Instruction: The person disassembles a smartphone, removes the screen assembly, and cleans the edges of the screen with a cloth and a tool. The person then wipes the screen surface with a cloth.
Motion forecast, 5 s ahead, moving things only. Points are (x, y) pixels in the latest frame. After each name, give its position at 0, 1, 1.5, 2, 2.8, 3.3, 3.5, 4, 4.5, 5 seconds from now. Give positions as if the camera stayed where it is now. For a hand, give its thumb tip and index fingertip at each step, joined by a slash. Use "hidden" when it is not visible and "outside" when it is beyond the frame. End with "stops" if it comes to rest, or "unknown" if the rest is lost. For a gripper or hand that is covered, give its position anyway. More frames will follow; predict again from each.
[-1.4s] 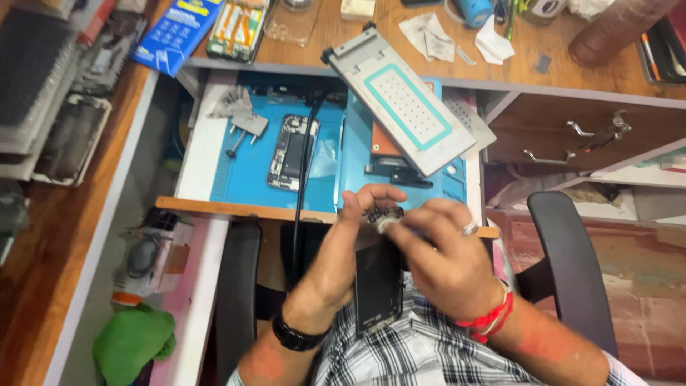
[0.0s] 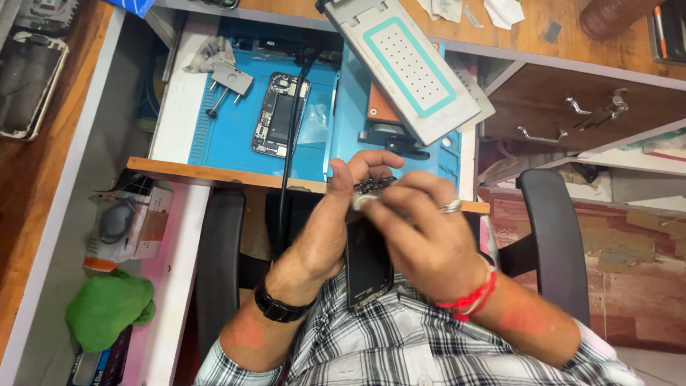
small white cleaning cloth: (363, 202) (358, 214) (364, 213) (351, 190) (346, 217) (361, 200) (371, 194) (358, 204) (378, 183) (374, 198)
left hand: (325, 160)/(398, 164) (325, 161)/(399, 166) (322, 157)/(395, 165) (312, 159)/(395, 159) (309, 162)/(390, 158) (310, 165)/(391, 158) (312, 166)/(394, 157) (313, 169)/(396, 157) (309, 166)/(393, 153) (309, 166)/(392, 150)
right hand: (392, 219)/(371, 197) (386, 222)/(365, 206) (390, 226)/(365, 208) (378, 220)/(358, 196) (372, 237)/(351, 215) (387, 217)/(365, 202) (391, 209)/(372, 192) (385, 220)/(361, 203) (402, 200)/(378, 183) (399, 204)/(375, 193)

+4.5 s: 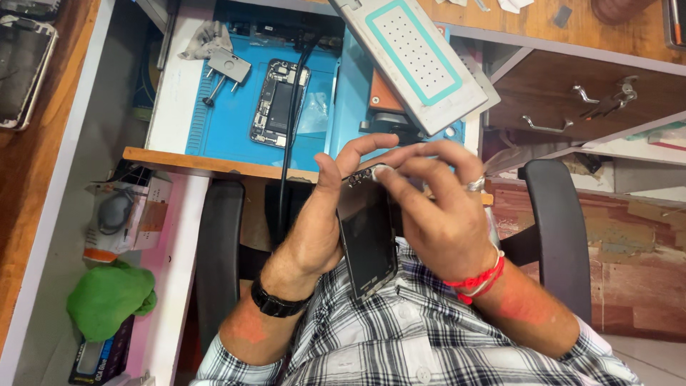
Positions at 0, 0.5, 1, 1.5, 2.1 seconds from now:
black phone screen assembly: (367, 233) (365, 228) (360, 231) (354, 229) (378, 203)
small white cleaning cloth: (379, 173) (375, 187) (466, 157) hidden hidden
left hand: (308, 153)/(396, 141) (308, 154)/(394, 138) (297, 141)/(385, 136) (282, 137)/(376, 127) (264, 164)/(309, 101)
right hand: (404, 190)/(380, 172) (401, 194)/(376, 182) (493, 148)/(501, 141) (506, 152)/(511, 142) (397, 235)/(371, 172)

